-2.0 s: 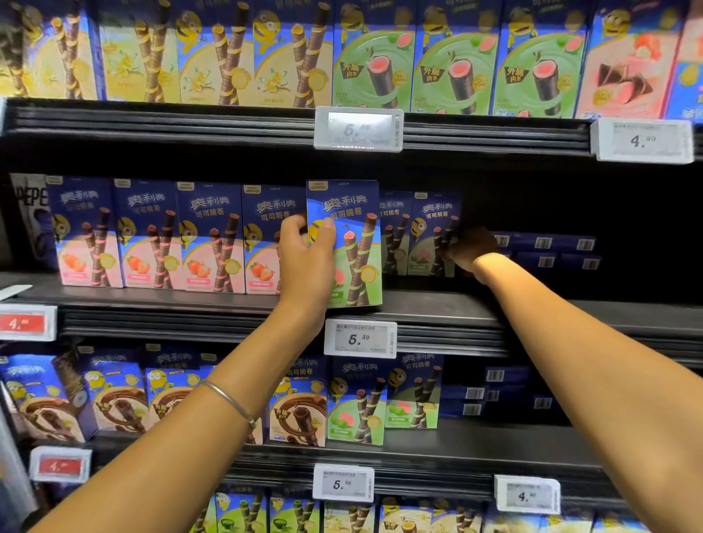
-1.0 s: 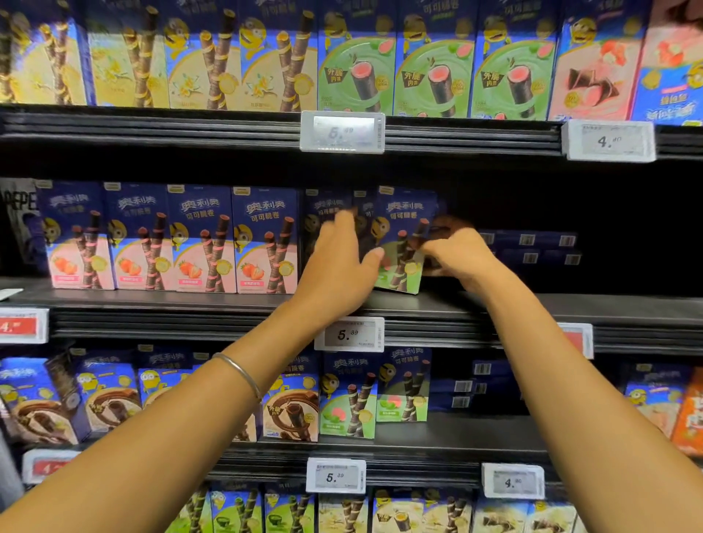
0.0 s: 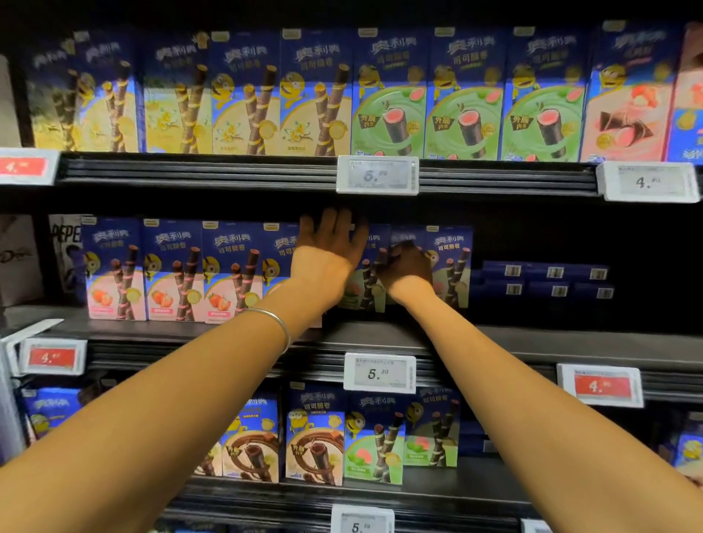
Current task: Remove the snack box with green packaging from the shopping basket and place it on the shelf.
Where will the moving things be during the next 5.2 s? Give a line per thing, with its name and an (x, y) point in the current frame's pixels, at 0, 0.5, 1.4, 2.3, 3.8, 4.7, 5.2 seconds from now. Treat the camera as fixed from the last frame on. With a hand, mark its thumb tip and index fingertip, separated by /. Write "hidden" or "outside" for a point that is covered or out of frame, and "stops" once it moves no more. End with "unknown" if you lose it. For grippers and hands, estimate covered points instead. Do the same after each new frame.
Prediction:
green and blue Oreo wafer roll box: (404, 258) (399, 260) (400, 258) (415, 281) hidden hidden hidden
left hand: (336, 259)/(355, 210) (335, 270)/(358, 217) (336, 270)/(358, 219) (373, 299)/(355, 265) outside outside outside
right hand: (377, 260)/(389, 259) (370, 263)/(384, 254) (372, 264)/(376, 265) (468, 298)/(460, 290) outside outside outside

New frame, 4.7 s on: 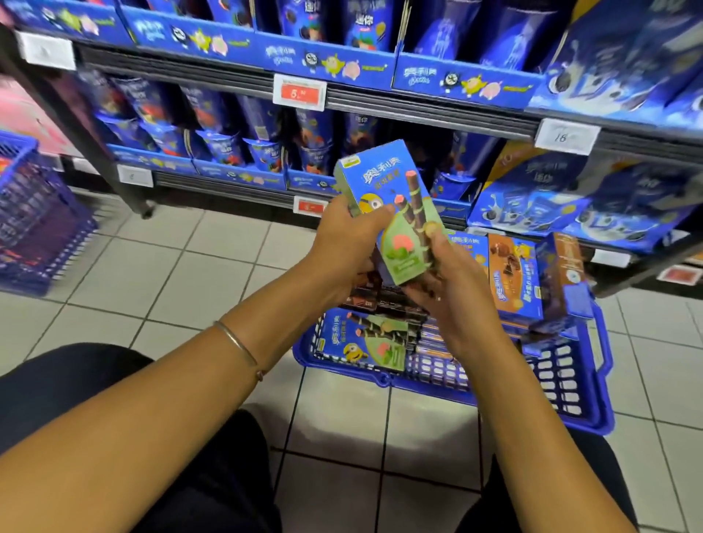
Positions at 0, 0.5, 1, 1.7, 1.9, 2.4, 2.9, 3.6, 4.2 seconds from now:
green and blue Oreo wafer roll box: (392, 213) (377, 220) (361, 203) (355, 215) (338, 223) (336, 226) hidden hidden hidden
green and blue Oreo wafer roll box: (366, 340) (366, 341) (380, 334) (411, 186) (374, 191) (364, 192) (365, 199) (376, 204) (383, 199)
green and blue Oreo wafer roll box: hidden hidden hidden (363, 350) (363, 350) (363, 350) (361, 349) (366, 349) (466, 256)
left hand: (388, 211)/(385, 209) (371, 210)/(375, 213) (339, 176)/(359, 189) (334, 160)/(363, 191) (314, 139)/(370, 176) (348, 158)/(369, 174) (352, 159)/(373, 177) (364, 163)/(384, 183) (363, 161)/(389, 178)
right hand: (438, 230)/(417, 239) (392, 338)/(401, 332) (415, 322)/(418, 301) (447, 222)/(463, 217) (404, 223)/(411, 212) (426, 233)/(411, 231) (381, 367)/(395, 348) (387, 350)/(401, 357) (497, 257)/(488, 264)

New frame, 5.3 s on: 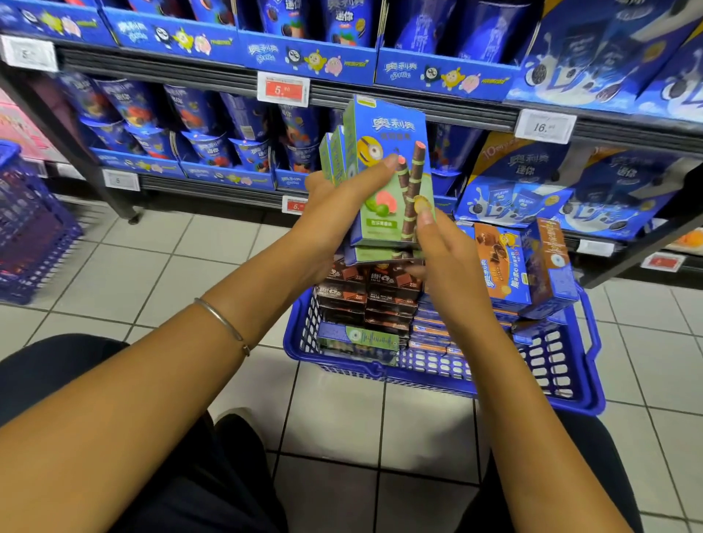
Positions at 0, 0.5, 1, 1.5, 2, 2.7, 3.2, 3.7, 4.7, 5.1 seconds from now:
green and blue Oreo wafer roll box: (328, 165) (323, 172) (317, 166) (314, 155) (351, 165) (353, 180) hidden hidden hidden hidden
green and blue Oreo wafer roll box: (343, 181) (334, 177) (328, 166) (324, 158) (365, 177) (364, 181) hidden hidden hidden hidden
green and blue Oreo wafer roll box: (390, 173) (382, 178) (373, 168) (370, 168) (404, 173) (387, 168) (385, 65) hidden hidden hidden
green and blue Oreo wafer roll box: (358, 337) (354, 336) (369, 334) (413, 282) (446, 226) (423, 198) (430, 112) hidden hidden hidden
left hand: (403, 157)/(362, 180) (386, 165)/(365, 189) (377, 158)/(358, 182) (364, 160)/(369, 178) (404, 195)/(369, 172) (395, 162)/(390, 193) (393, 79)/(388, 147) unknown
right hand: (424, 203)/(395, 205) (371, 359)/(380, 333) (385, 321)/(409, 329) (457, 259)/(442, 267) (483, 185)/(481, 193) (443, 200)/(428, 212) (452, 127)/(425, 149) unknown

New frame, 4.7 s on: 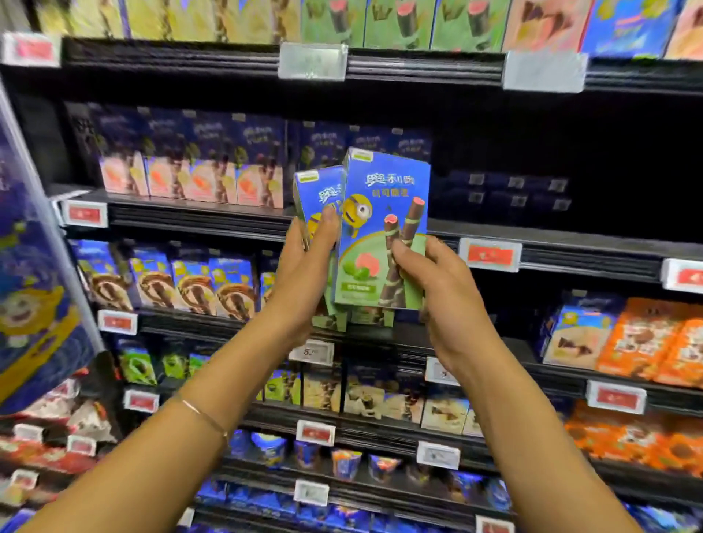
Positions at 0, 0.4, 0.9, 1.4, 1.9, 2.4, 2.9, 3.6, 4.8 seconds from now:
green and blue Oreo wafer roll box: (322, 225) (305, 177) (310, 156) (315, 153) (282, 154) (273, 157) (299, 158) (357, 154) (418, 172)
green and blue Oreo wafer roll box: (382, 231) (415, 161) (378, 169) (410, 164) (407, 166) (409, 166) (408, 164) (401, 151) hidden
left hand: (335, 201)/(324, 204) (290, 149)/(297, 167) (300, 128)/(316, 148) (301, 124)/(305, 149) (271, 127)/(279, 151) (260, 129)/(269, 153) (285, 132)/(293, 156) (349, 119)/(328, 150) (335, 136)/(320, 159)
right hand: (391, 247)/(383, 252) (418, 177)/(417, 180) (392, 188)/(394, 197) (384, 191)/(400, 172) (378, 177)/(403, 160) (381, 179)/(396, 169) (382, 189)/(399, 174) (357, 170)/(370, 173) (436, 196)/(439, 202)

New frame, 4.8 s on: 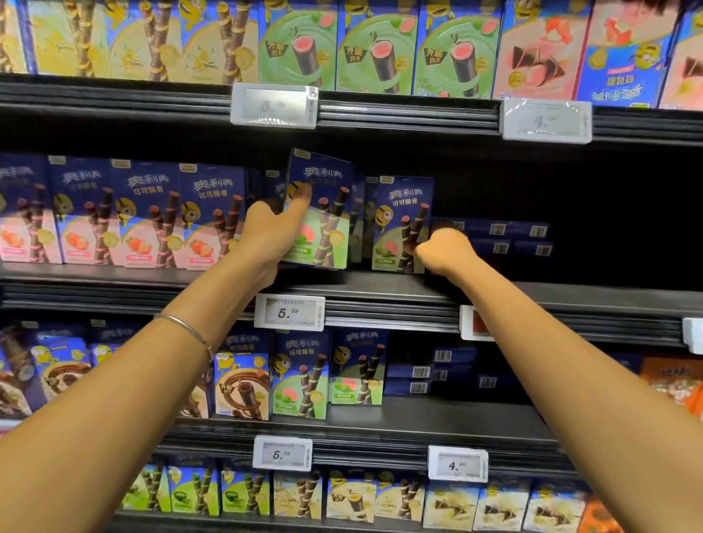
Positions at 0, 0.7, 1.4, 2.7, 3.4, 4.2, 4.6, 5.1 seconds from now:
green and blue Oreo wafer roll box: hidden hidden hidden (219, 190) (212, 186) (270, 187) (357, 218) (350, 221)
green and blue Oreo wafer roll box: (320, 211) (314, 206) (320, 206) (308, 221) (295, 217) (291, 227) stops
green and blue Oreo wafer roll box: (401, 224) (389, 221) (378, 214) stops
left hand: (305, 187)/(287, 212) (294, 180)/(276, 205) (296, 182)/(285, 209) (184, 190)/(192, 191) (177, 189)/(185, 189) (242, 191)/(241, 199) (324, 215)/(293, 211) (311, 203)/(316, 180)
right hand: (421, 249)/(426, 257) (404, 244)/(414, 231) (376, 198)/(384, 207) (324, 233)/(337, 241) (309, 223)/(326, 218) (319, 169)/(311, 190) (365, 230)/(378, 227) (372, 240)/(381, 241)

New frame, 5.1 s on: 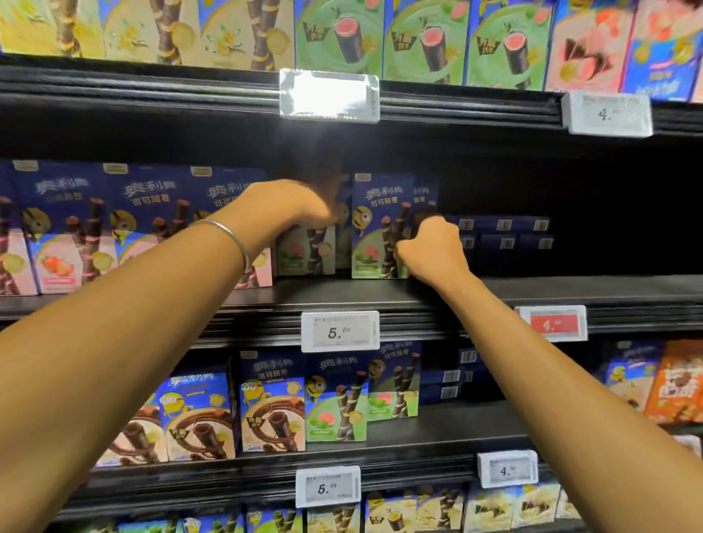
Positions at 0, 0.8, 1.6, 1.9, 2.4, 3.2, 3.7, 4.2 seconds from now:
green and blue Oreo wafer roll box: (381, 225) (365, 224) (367, 226) (367, 226) hidden hidden hidden hidden
left hand: (335, 207)/(334, 182) (325, 225)/(325, 207) (348, 217)/(336, 192) (336, 267)/(346, 239) outside outside outside outside
right hand: (403, 244)/(412, 244) (383, 233)/(392, 220) (424, 224)/(418, 234) (508, 263)/(470, 264) outside outside outside outside

